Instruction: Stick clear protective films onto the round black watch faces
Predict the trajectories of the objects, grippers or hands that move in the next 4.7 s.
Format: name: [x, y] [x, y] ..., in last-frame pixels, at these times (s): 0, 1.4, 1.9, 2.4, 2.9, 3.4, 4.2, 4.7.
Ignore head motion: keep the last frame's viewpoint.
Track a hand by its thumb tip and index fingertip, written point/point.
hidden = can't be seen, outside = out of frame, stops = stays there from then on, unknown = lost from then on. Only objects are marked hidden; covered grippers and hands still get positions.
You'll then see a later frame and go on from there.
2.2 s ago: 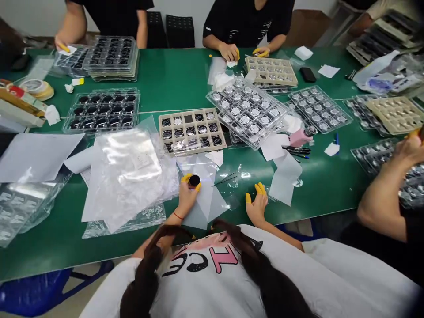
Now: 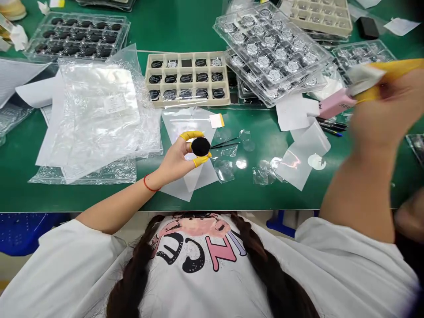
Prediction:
round black watch face: [201, 147] [198, 161] [168, 132] [183, 158] [186, 183] [168, 138] [169, 116] [171, 112]
white cleaning wipe: [363, 78] [202, 156] [253, 130] [265, 125] stops
black tweezers: [225, 143] [225, 143] [225, 143] [220, 144] [235, 134] [262, 126] [255, 130] [246, 143]
translucent plastic backing strip: [185, 175] [185, 175] [185, 175] [185, 175] [190, 182] stops
left hand: [209, 159]/[202, 138] [206, 171]/[201, 150] [183, 147]/[172, 126] [185, 165]/[187, 151] [187, 188]/[193, 176] [173, 152]/[168, 133] [174, 128]/[168, 111] [178, 124]/[170, 107]
right hand: [326, 93]/[322, 87] [208, 160]/[196, 158] [246, 141]/[240, 139] [230, 146]/[227, 144] [252, 142]/[245, 139] [264, 137]/[259, 131] [258, 135]/[254, 127] [252, 150]/[255, 150]

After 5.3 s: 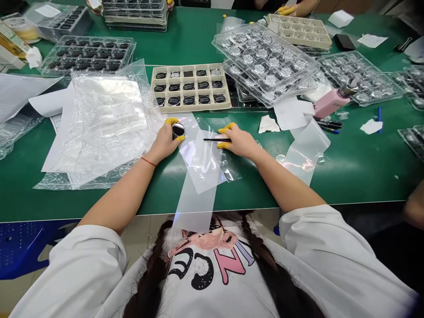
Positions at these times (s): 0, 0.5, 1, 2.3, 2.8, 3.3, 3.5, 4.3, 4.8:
round black watch face: [178, 130] [181, 128] [182, 127] hidden [125, 130] [172, 134] [201, 152] [200, 152] [203, 155]
black tweezers: [218, 140] [227, 113] hidden [212, 171] [246, 127] [224, 144] [225, 144] [225, 145] [256, 130]
translucent plastic backing strip: [200, 181] [200, 181] [200, 181] [208, 175] [209, 172] stops
right hand: [221, 143]/[219, 135] [227, 122]/[225, 127] unknown

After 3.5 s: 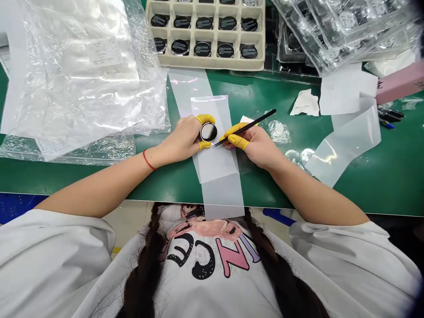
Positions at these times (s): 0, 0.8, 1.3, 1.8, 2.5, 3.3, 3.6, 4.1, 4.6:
round black watch face: [209, 133] [207, 132] [211, 137] [188, 108] outside hidden hidden [180, 145] [189, 134]
black tweezers: [245, 127] [247, 130] [323, 116] [257, 132] [291, 105] hidden hidden [275, 118] [275, 118]
clear protective film sheet: hidden hidden hidden hidden hidden hidden hidden [237, 152] [227, 146]
left hand: [209, 143]/[214, 124] [208, 146]/[211, 126] [212, 150]/[214, 125] [197, 125]/[188, 97] [40, 97]/outside unknown
right hand: [224, 136]/[223, 137] [223, 139]/[223, 144] [289, 122]/[282, 118] [236, 137]/[233, 140] [268, 109]/[256, 112] [272, 129]/[254, 96] unknown

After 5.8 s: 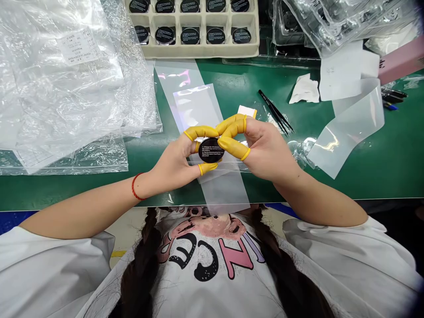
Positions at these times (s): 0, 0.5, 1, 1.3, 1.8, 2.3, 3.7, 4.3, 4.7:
round black watch face: [211, 150] [211, 150] [210, 151] [208, 143] [201, 137] [204, 143] [199, 136] stops
small white and yellow scraper card: [247, 112] [247, 112] [247, 112] [247, 112] [256, 106] [211, 134] [243, 117] stops
clear protective film sheet: [224, 156] [223, 157] [223, 157] [231, 160] [226, 172] stops
left hand: [216, 166]/[218, 138] [216, 166]/[216, 138] [216, 166]/[215, 138] [218, 163]/[212, 130] [214, 155]/[206, 127] [215, 159]/[212, 131] [209, 153]/[200, 126] [214, 154]/[204, 123] [217, 154]/[206, 123]
right hand: [215, 142]/[222, 145] [214, 141]/[220, 146] [212, 143]/[218, 149] [246, 107]/[245, 106] [237, 115]/[256, 111] [217, 139]/[215, 136] [206, 144]/[204, 136] [204, 156]/[208, 146] [205, 154]/[210, 146]

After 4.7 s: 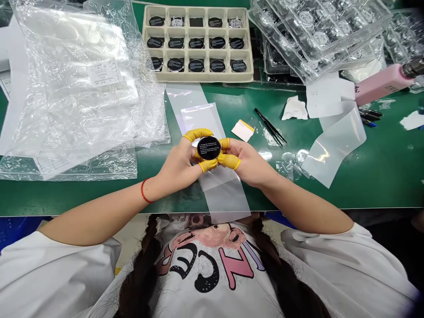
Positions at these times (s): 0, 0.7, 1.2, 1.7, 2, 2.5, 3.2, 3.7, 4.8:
round black watch face: [209, 148] [213, 156] [214, 158] [212, 152] [211, 152] [220, 97] [204, 45] [195, 20] [195, 20]
round black watch face: [177, 22] [177, 22] [177, 22] [177, 22] [177, 22] [177, 22] [183, 54] [189, 78] [227, 162]
left hand: [220, 163]/[210, 136] [219, 168]/[215, 150] [218, 169]/[213, 152] [220, 167]/[212, 141] [223, 167]/[214, 141] [207, 143]/[196, 117] [197, 130]/[199, 125] [193, 125]/[192, 113] [236, 178]/[241, 156]
right hand: [210, 163]/[214, 156] [208, 156]/[210, 156] [209, 152]/[212, 158] [213, 149]/[221, 157] [212, 165]/[213, 158] [212, 87]/[218, 92] [181, 31]/[182, 21] [189, 88]/[187, 87] [230, 159]/[229, 164]

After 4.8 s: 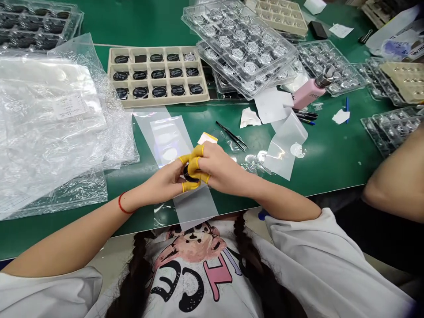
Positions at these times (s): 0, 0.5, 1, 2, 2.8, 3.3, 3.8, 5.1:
round black watch face: [190, 171] [174, 161] [171, 163] [172, 150] [152, 140] [157, 136] [178, 152] [179, 158]
white cleaning wipe: [250, 117] [247, 117] [229, 118] [180, 123] [188, 125] stops
left hand: [201, 184]/[205, 164] [179, 177]/[185, 152] [187, 171]/[181, 152] [180, 157]/[168, 138] [163, 144]/[157, 132] [164, 141]/[161, 133] [185, 166]/[179, 143] [186, 170]/[180, 145]
right hand: [194, 168]/[194, 173] [242, 113]/[244, 115] [175, 163]/[169, 163] [181, 126]/[179, 118] [189, 138]/[183, 126] [201, 139]/[199, 134] [194, 136]/[194, 133] [177, 148]/[183, 150]

